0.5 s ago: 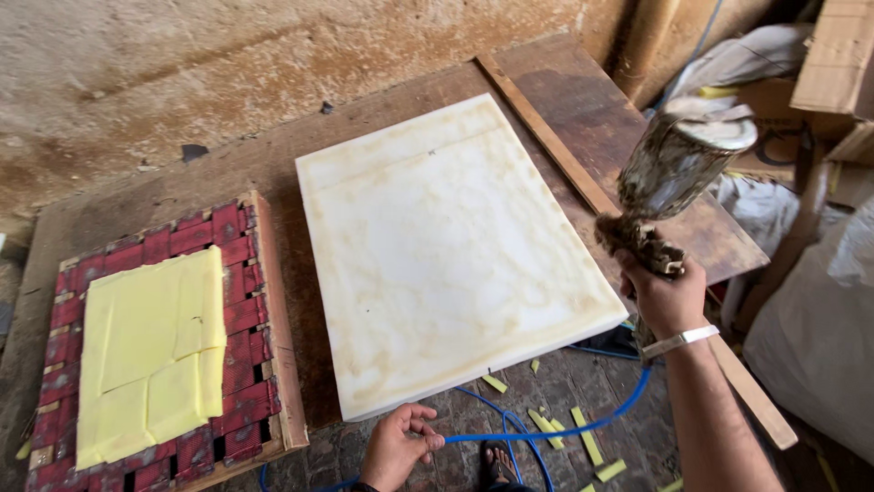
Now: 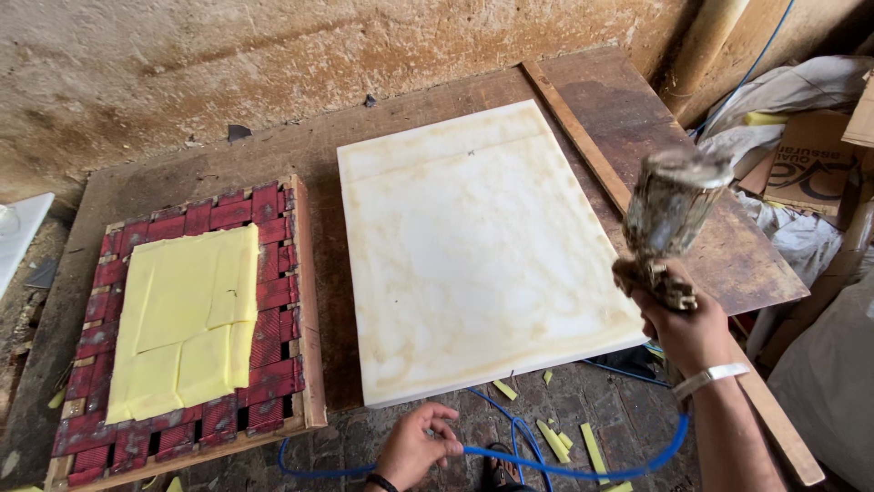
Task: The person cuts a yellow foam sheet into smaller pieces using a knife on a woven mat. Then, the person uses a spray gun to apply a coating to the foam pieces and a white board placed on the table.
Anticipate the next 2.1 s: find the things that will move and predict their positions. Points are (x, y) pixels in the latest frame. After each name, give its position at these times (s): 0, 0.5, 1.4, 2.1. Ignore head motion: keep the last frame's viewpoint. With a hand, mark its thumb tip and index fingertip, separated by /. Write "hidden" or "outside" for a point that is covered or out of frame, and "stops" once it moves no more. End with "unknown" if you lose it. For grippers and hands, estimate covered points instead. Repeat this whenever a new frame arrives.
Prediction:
metal spray gun with cup: (666, 230) (453, 279) (46, 432) (7, 347)
blue air hose: (567, 471) outside outside outside
left hand: (460, 446)/(456, 420) (371, 468)/(367, 423) outside (28, 421)/(26, 424)
right hand: (638, 296)/(650, 270) (417, 344)/(438, 309) (341, 476)/(342, 473) (267, 489)/(271, 480)

